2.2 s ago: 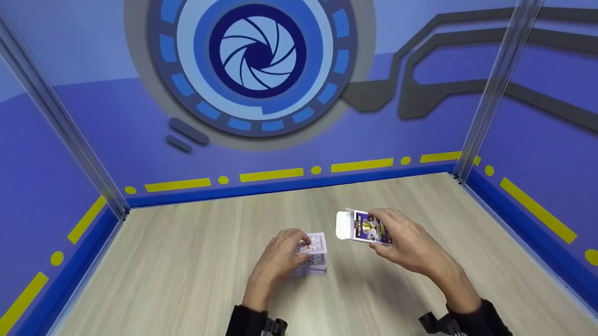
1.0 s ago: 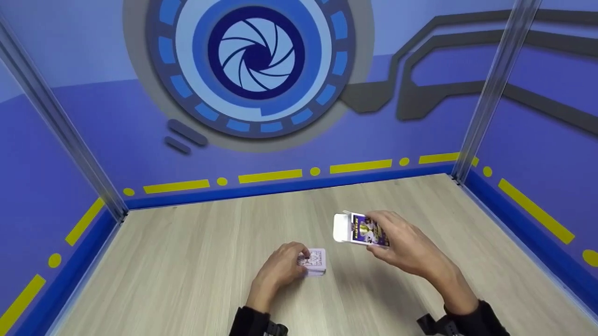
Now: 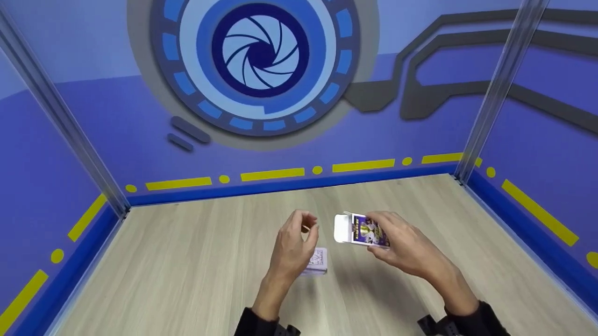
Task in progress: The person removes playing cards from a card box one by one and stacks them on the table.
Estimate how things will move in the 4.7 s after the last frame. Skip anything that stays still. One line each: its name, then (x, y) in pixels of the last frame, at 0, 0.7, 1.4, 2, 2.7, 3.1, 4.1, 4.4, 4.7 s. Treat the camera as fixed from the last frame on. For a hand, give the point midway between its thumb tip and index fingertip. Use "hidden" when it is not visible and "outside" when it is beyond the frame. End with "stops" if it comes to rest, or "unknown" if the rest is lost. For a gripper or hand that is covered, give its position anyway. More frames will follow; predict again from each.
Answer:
purple playing card box: (369, 231) (363, 234) (358, 235) (355, 237) (360, 234) (361, 232) (360, 234) (363, 231) (365, 230)
patterned playing card: hidden hidden hidden hidden (322, 231) (323, 229) (319, 232) (314, 229) (309, 226)
left hand: (321, 227) (341, 230) (339, 229) (337, 235) (331, 230) (329, 233) (334, 246) (328, 243) (322, 240)
right hand: (370, 235) (364, 238) (359, 238) (356, 241) (360, 240) (362, 238) (361, 238) (363, 236) (365, 235)

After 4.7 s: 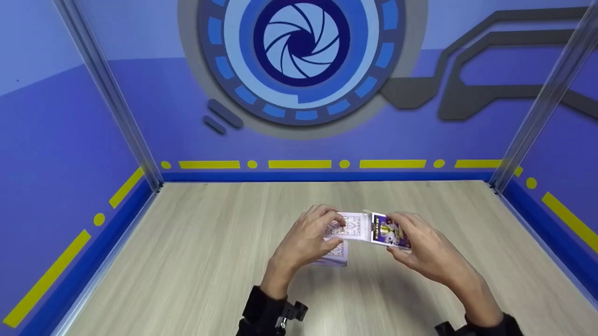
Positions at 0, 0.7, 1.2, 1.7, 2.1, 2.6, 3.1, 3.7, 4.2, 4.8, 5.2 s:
purple playing card box: (390, 231) (394, 228) (396, 228) (395, 228) (395, 230) (396, 229) (396, 229) (385, 235) (380, 239) (388, 233) (388, 233)
patterned playing card: (345, 225) (339, 221) (335, 226) (335, 239) (336, 246) (337, 249) (323, 247) stops
left hand: (345, 235) (335, 231) (333, 235) (332, 246) (329, 252) (329, 257) (336, 229) (362, 228) (361, 236) (353, 231) (360, 243)

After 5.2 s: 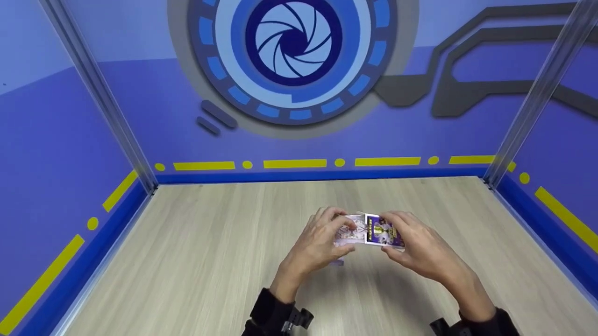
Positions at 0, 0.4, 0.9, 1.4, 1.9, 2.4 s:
purple playing card box: (383, 231) (388, 228) (393, 226) (397, 229) stops
patterned playing card: (350, 230) (344, 224) (331, 224) (330, 241) (330, 247) (331, 250)
left hand: (356, 241) (346, 236) (331, 234) (330, 247) (327, 255) (326, 257)
right hand: (384, 235) (389, 232) (393, 231) (396, 235) stops

